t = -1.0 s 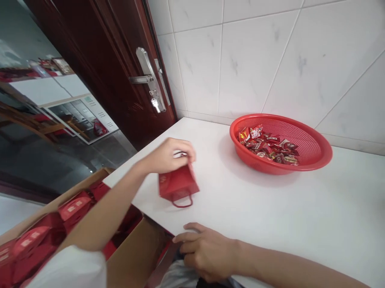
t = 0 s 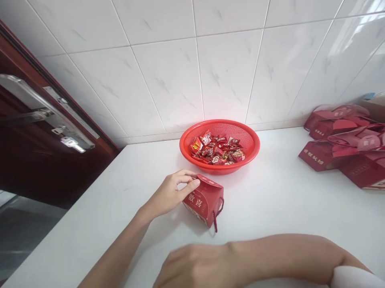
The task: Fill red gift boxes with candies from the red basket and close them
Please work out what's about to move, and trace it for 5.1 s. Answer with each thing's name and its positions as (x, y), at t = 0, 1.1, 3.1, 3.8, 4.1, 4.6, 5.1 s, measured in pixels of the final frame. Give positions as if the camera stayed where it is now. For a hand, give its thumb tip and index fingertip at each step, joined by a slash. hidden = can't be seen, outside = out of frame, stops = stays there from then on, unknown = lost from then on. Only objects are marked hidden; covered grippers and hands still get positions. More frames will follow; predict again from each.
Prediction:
red gift box with cord handles: (204, 200) (200, 209) stops
left hand: (201, 180)/(199, 194) (196, 191)/(205, 187) (194, 173)/(194, 179) (195, 175)/(194, 179) stops

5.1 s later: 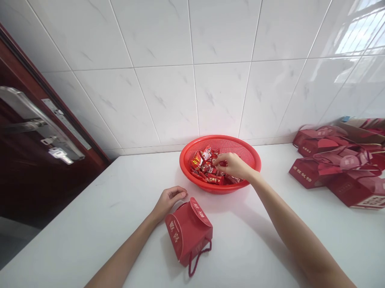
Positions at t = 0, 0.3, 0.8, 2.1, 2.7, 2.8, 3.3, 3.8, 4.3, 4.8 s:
dark red candy with white round label: (208, 168) (197, 171) (187, 190) (185, 194) (185, 194) (180, 195) hidden hidden hidden hidden
red and gold snack packet: hidden hidden hidden (203, 165) (189, 175) (186, 184) (184, 190) stops
left hand: (187, 194)/(186, 196) (183, 189)/(187, 192) (185, 190)/(189, 195) (183, 194)/(183, 195) (183, 184)/(188, 184) (181, 183)/(189, 184) (185, 190)/(189, 186) stops
right hand: (217, 167)/(212, 170) (199, 174)/(191, 162) (196, 175)/(187, 173) (218, 163)/(211, 166) (204, 172)/(195, 175) (200, 177)/(190, 182) (215, 162)/(206, 160) (225, 180)/(228, 183) (213, 165)/(214, 163) (214, 167)/(215, 164)

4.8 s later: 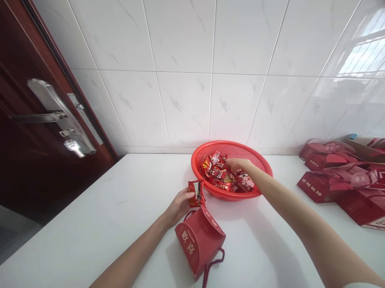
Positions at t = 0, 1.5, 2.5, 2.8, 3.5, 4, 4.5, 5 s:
red gift box with cord handles: (200, 239) (200, 239) (208, 248) (212, 248) (214, 249) (215, 252) (217, 253) (211, 256)
red and gold snack packet: (196, 193) (189, 199) (186, 217) stops
small bright red candy with gold lettering: hidden (205, 229) (218, 229) (221, 231) (230, 230) (235, 235) (231, 241) (218, 264)
left hand: (196, 193)/(200, 190) (194, 198)/(195, 196) (206, 222)/(190, 242) (204, 242)/(196, 242) (196, 253)/(218, 244) (196, 271)/(227, 253) (206, 267)/(207, 254) (214, 287)/(195, 257)
right hand: (223, 172)/(223, 169) (203, 236)/(195, 218) (215, 232)/(214, 227) (219, 226)/(221, 230) (220, 229)/(227, 231) (228, 232)/(242, 238) (225, 243)/(220, 241) (227, 252)/(211, 253)

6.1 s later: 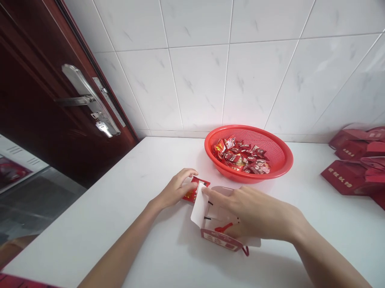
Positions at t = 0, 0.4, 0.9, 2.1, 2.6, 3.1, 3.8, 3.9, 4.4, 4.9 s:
red gift box with cord handles: (221, 220) (221, 220) (221, 220) (227, 222) (232, 216) stops
red and gold snack packet: (195, 189) (199, 188) (195, 184) (206, 195) (211, 201) (227, 206) (227, 208) (227, 208) (231, 213) (227, 214)
left hand: (197, 181)/(199, 177) (201, 193)/(201, 178) (198, 188)/(199, 172) (211, 197)/(210, 173) (225, 224)/(219, 179) (230, 234)/(222, 181) (228, 232)/(225, 183) (229, 232)/(225, 184) (230, 235)/(226, 184) (230, 233)/(228, 185)
right hand: (232, 226)/(211, 206) (235, 221)/(205, 196) (236, 221)/(204, 195) (230, 217)/(227, 221) (226, 196)/(232, 198) (240, 195)/(231, 203) (237, 202)/(230, 208) (237, 203)/(231, 210) (236, 202)/(222, 207) (245, 214)/(241, 222)

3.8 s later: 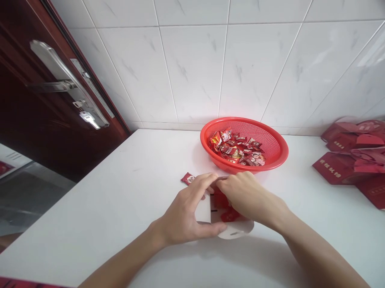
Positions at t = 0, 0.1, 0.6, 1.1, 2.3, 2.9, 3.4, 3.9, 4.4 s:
dark red candy with white round label: (189, 179) (189, 179) (189, 179) (189, 179) (192, 182) (207, 191) (227, 186) (235, 207) (230, 214)
left hand: (224, 223)/(221, 176) (224, 224)/(221, 176) (226, 226)/(223, 176) (226, 224)/(224, 177) (194, 184)/(194, 172) (211, 191)/(209, 183) (217, 204)/(216, 180) (225, 231)/(230, 214) (221, 222)/(226, 210)
right hand: (233, 194)/(226, 200) (232, 195)/(227, 202) (232, 194)/(218, 200) (241, 205)/(237, 214) (234, 209)/(233, 204) (208, 200)/(223, 197) (231, 185)/(257, 192) (246, 197)/(244, 211) (241, 211)/(235, 218)

